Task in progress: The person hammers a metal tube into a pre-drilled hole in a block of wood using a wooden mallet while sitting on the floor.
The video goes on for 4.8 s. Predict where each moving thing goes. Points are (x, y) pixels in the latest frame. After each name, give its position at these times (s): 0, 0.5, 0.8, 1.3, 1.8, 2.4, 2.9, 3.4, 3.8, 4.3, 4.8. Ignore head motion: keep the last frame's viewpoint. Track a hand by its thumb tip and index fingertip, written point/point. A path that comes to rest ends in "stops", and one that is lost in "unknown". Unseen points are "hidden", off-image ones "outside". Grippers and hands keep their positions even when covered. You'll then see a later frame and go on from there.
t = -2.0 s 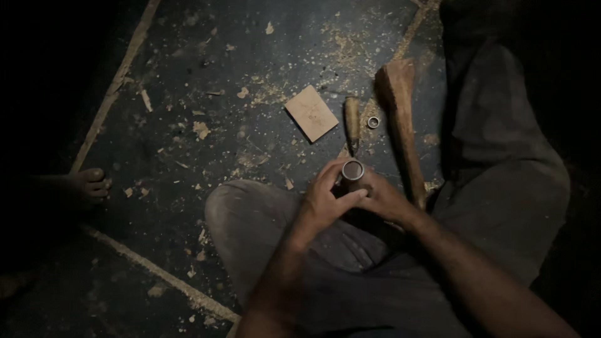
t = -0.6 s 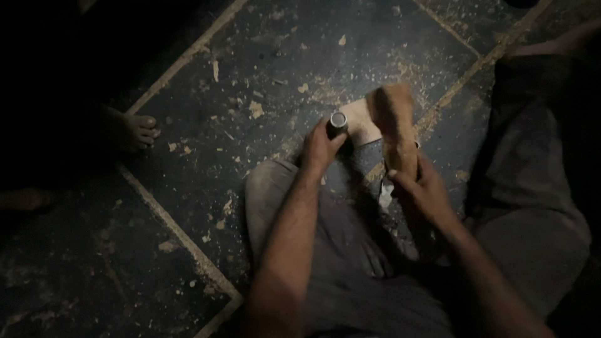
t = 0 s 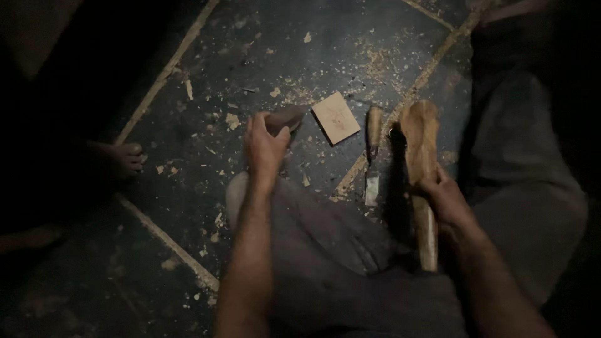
dark wooden handle with metal ferrule: (283, 120) (290, 115) (287, 106) (302, 104) (303, 110) stops
wooden mallet: (423, 171) (416, 176) (412, 142) (335, 108) (382, 87) (405, 87) (398, 79) (357, 86) (394, 91) (364, 92) (368, 92)
left hand: (287, 131)/(267, 115) (302, 113)/(279, 97) (306, 113)/(285, 86) (316, 105)/(308, 94) (317, 113)/(301, 100) (317, 115)/(301, 101) (317, 114)/(304, 99) (314, 116)/(302, 102) (319, 116)/(303, 100) (319, 119)/(306, 105) (321, 118)/(305, 100)
right hand: (417, 184)/(423, 162) (408, 182)/(404, 185) (398, 184)/(408, 168) (352, 156)/(365, 116) (373, 140)/(388, 115) (364, 146)/(379, 119) (372, 122)/(405, 87) (361, 151)/(378, 91) (383, 155)/(414, 114) (367, 146)/(386, 117) (374, 143)/(394, 112)

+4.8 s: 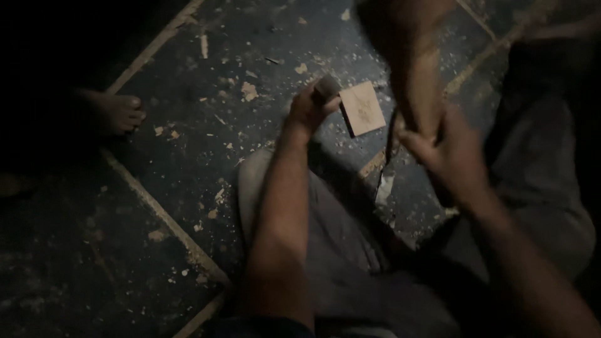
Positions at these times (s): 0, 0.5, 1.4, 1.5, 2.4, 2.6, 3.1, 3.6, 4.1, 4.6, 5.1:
dark wooden handle with metal ferrule: (324, 93) (325, 96) (327, 94) (327, 96) (331, 91) (332, 95) (329, 94) (327, 104) (327, 100) (322, 101) (337, 112)
wooden mallet: (415, 84) (380, 116) (412, 149) (408, 163) (398, 101) (448, 59) (392, 42) (349, 63) (345, 61) (335, 74) (451, 129)
left hand: (344, 104)/(328, 81) (341, 99)/(334, 83) (342, 106)/(326, 89) (343, 106)/(327, 89) (340, 114)/(333, 97) (342, 110)/(329, 92) (343, 111)/(328, 95) (341, 114)/(332, 93) (340, 106)/(334, 84) (339, 106)/(328, 80) (352, 122)/(354, 119)
right hand: (407, 140)/(431, 111) (386, 167)/(414, 141) (426, 189)/(394, 197) (431, 195)/(397, 207) (403, 173)/(405, 165) (427, 133)/(440, 112) (396, 113)/(412, 86) (365, 138)/(386, 120) (360, 134)/(381, 111) (357, 141)/(378, 124) (430, 165)/(450, 168)

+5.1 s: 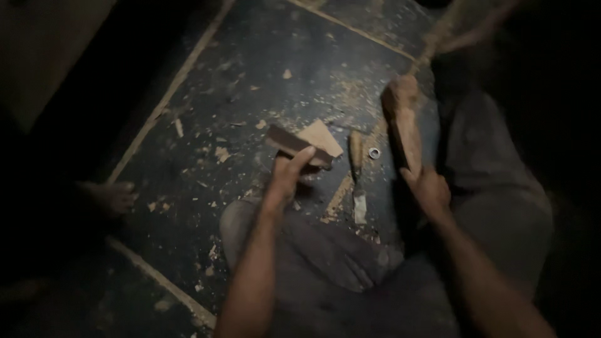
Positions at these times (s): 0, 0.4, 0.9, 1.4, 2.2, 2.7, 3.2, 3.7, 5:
dark wooden handle with metal ferrule: (299, 147) (340, 184) (367, 194) (340, 188) (337, 192) (337, 194) (341, 191) (359, 206) (371, 214)
left hand: (311, 152)/(316, 149) (335, 175)/(352, 180) (344, 183)/(382, 203) (334, 183)/(351, 180) (335, 191)/(331, 174) (340, 198)/(325, 176) (322, 189)/(319, 178) (336, 194)/(358, 200) (350, 205)/(367, 228)
right hand: (402, 172)/(422, 170) (360, 212)/(370, 180) (370, 208)/(383, 182) (369, 205)/(377, 174) (373, 210)/(373, 181) (374, 207)/(372, 179) (379, 207)/(379, 180) (367, 222)/(374, 192) (374, 206)/(384, 187)

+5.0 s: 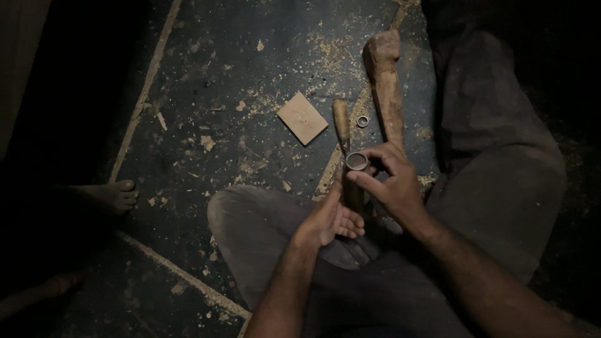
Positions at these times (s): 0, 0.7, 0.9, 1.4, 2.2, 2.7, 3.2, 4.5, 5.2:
dark wooden handle with metal ferrule: (354, 183) (324, 162) (318, 161) (318, 158) (318, 161) (324, 161) (357, 167) (262, 118) (287, 114)
wooden mallet: (388, 94) (388, 94) (388, 94) (388, 94) (388, 94) (388, 94) (388, 94) (398, 93) (352, 108)
left hand: (333, 175)/(358, 195) (296, 166)/(298, 163) (290, 167)/(284, 153) (291, 168)/(281, 147) (282, 164)/(281, 145) (289, 171)/(289, 148) (331, 175)/(340, 159) (274, 122)/(255, 108) (299, 122)/(284, 103)
right hand: (351, 177)/(362, 155) (359, 175)/(358, 144) (358, 171)/(357, 144) (357, 170)/(357, 143) (356, 169)/(355, 145) (362, 166)/(364, 140) (367, 175)/(386, 130) (395, 142)/(414, 125) (358, 167)/(361, 145)

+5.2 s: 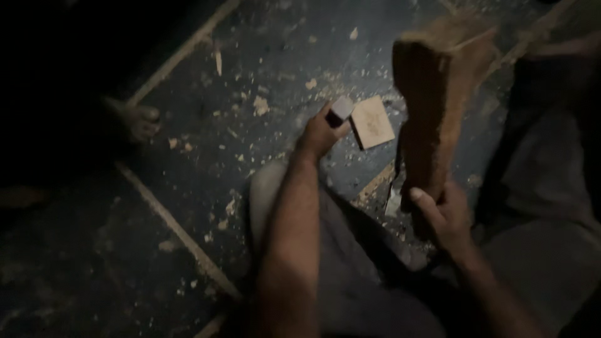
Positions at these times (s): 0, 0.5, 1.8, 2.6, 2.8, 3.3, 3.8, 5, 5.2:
dark wooden handle with metal ferrule: (338, 114) (339, 112) (333, 114) (328, 115) (328, 119) (327, 118) (325, 111) (386, 168) (395, 178)
wooden mallet: (434, 131) (474, 103) (543, 151) (392, 126) (506, 88) (462, 88) (425, 131) (492, 147) (492, 147)
left hand: (348, 125)/(338, 101) (348, 126)/(341, 103) (342, 129)/(330, 101) (336, 117)/(328, 101) (338, 128)/(330, 108) (336, 129)/(328, 107) (335, 128)/(323, 110) (357, 146)/(366, 143) (372, 158)/(379, 156)
right hand: (415, 190)/(422, 170) (450, 184)/(462, 165) (437, 178)/(443, 158) (409, 181)/(416, 165) (450, 175)/(470, 150) (434, 173)/(446, 153) (420, 183)/(431, 186) (405, 200)/(420, 177) (408, 205)/(427, 180)

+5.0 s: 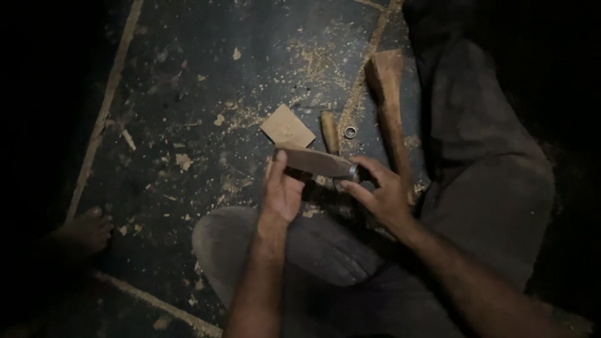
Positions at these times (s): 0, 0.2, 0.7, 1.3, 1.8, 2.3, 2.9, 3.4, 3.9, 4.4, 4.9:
dark wooden handle with metal ferrule: (316, 162) (330, 168) (340, 179) (351, 182) (353, 175) (319, 161) (265, 139) (277, 133) (275, 133) (280, 127) (279, 127)
wooden mallet: (391, 115) (391, 115) (391, 115) (391, 115) (391, 115) (391, 115) (394, 113) (320, 144) (295, 151) (332, 112) (300, 121)
left hand: (281, 153)/(293, 144) (304, 156)/(314, 149) (324, 164)/(341, 167) (335, 169)/(341, 185) (339, 174)/(343, 179) (338, 172)/(322, 150) (283, 142)/(263, 127) (290, 136)/(274, 122) (291, 129)/(279, 119) stops
right hand: (344, 186)/(350, 159) (348, 190)/(354, 161) (343, 200)/(353, 170) (349, 185)/(363, 160) (353, 178)/(363, 151) (363, 162)/(371, 138) (396, 144)/(409, 140) (339, 180)/(349, 150) (325, 177)/(335, 140) (342, 168)/(350, 137) (324, 169)/(336, 128)

